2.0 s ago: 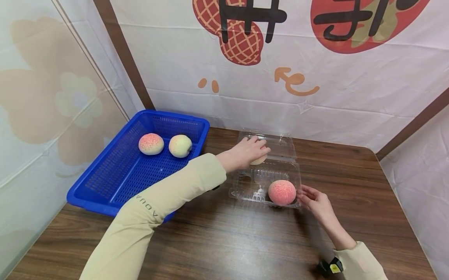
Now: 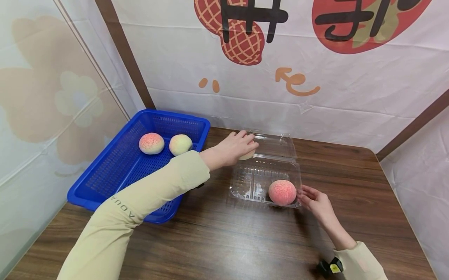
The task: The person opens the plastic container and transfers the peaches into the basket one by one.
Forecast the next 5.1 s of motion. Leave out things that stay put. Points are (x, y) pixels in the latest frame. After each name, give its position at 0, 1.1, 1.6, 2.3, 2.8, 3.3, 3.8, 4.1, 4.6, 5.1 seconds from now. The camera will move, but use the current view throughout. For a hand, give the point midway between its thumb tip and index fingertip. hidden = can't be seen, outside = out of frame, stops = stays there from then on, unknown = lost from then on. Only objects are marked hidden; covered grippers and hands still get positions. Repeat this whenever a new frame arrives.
pale yellow and pink peach: (245, 151) (236, 148) (230, 148) (223, 147) (217, 144) (211, 143) (205, 141) (201, 140) (195, 140) (189, 139)
left hand: (238, 151) (229, 148) (223, 149) (217, 148) (210, 146) (205, 144) (198, 142) (195, 142) (190, 142) (186, 140)

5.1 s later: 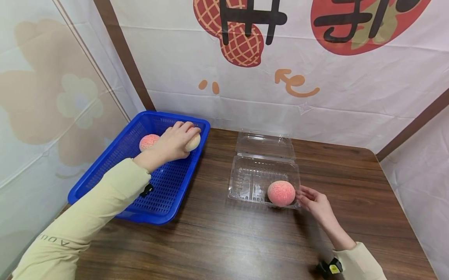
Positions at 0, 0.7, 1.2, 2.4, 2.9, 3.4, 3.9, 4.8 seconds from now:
pale yellow and pink peach: (189, 141) (181, 143) (176, 145) (164, 151) (159, 155) (156, 157) (150, 162) (147, 166)
left hand: (186, 142) (177, 145) (172, 147) (161, 152) (156, 156) (154, 157) (150, 159) (146, 165)

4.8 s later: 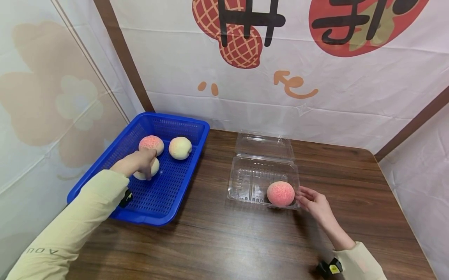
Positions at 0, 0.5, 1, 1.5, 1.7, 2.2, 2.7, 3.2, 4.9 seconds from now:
left hand: (145, 166) (147, 162) (151, 159) (155, 156) (156, 155) (160, 153) (165, 150) (173, 149) (195, 149)

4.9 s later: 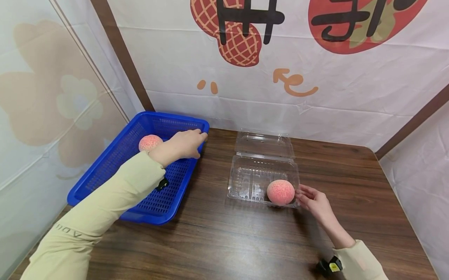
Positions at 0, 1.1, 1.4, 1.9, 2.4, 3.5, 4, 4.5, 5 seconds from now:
left hand: (194, 148) (205, 150) (207, 150) (213, 152) (219, 155) (228, 159) (234, 162) (240, 166) (245, 170)

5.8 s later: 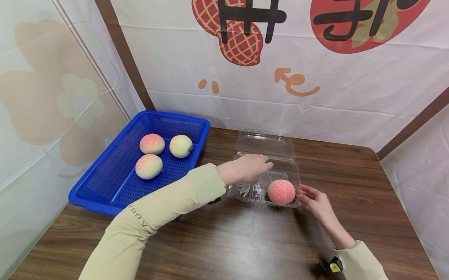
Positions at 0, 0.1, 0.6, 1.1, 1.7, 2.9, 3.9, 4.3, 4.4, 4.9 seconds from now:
deep pink peach: (281, 192) (281, 192) (281, 192) (281, 192) (281, 192) (282, 192) (283, 193) (280, 192) (279, 191) (272, 188)
left hand: (253, 173) (254, 173) (260, 178) (265, 182) (270, 187) (280, 195) (282, 199) (279, 196) (278, 194) (273, 190)

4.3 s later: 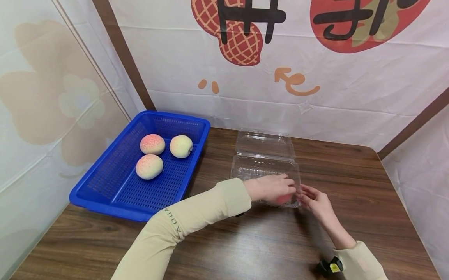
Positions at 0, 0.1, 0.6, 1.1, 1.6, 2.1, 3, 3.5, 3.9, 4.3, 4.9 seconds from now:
deep pink peach: (281, 192) (279, 191) (273, 188) (268, 186) (268, 185) (268, 180) (268, 173) (267, 169) (267, 167) (268, 164) (268, 161)
left hand: (279, 196) (278, 194) (273, 190) (267, 188) (264, 188) (262, 185) (264, 174) (264, 171) (263, 167) (268, 166) (265, 162)

